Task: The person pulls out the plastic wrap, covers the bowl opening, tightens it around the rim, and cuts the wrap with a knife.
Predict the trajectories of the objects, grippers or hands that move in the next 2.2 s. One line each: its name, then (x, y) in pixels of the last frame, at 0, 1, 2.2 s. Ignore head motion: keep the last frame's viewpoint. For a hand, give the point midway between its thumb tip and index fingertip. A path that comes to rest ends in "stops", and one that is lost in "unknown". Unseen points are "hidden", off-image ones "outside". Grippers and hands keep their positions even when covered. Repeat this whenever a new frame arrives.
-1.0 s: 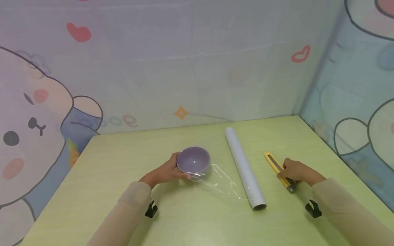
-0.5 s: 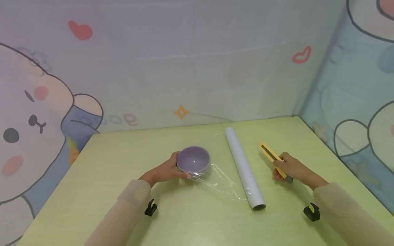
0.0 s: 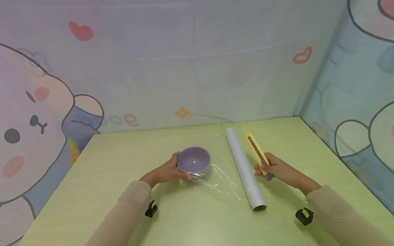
yellow utility knife: (259, 156) (267, 159) (265, 169)
right hand: (254, 160) (262, 160) (260, 168)

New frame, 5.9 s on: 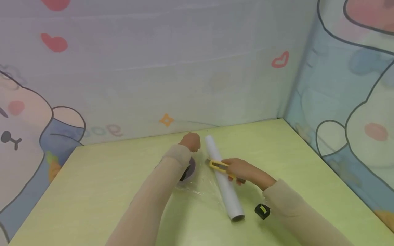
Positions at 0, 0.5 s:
yellow utility knife: (224, 169) (233, 184)
right hand: (222, 163) (229, 177)

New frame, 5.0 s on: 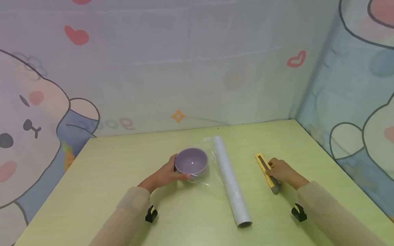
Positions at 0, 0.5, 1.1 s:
right hand: (262, 165) (254, 147) unknown

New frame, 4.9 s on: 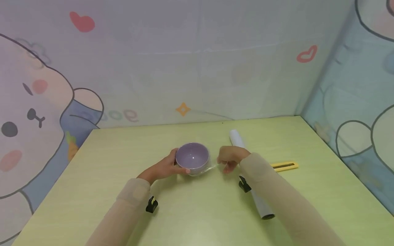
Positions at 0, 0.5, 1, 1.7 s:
clear plastic wrap sheet: (205, 163) (203, 161) (200, 159) (197, 158)
right hand: (218, 162) (215, 159) (209, 152) (207, 151)

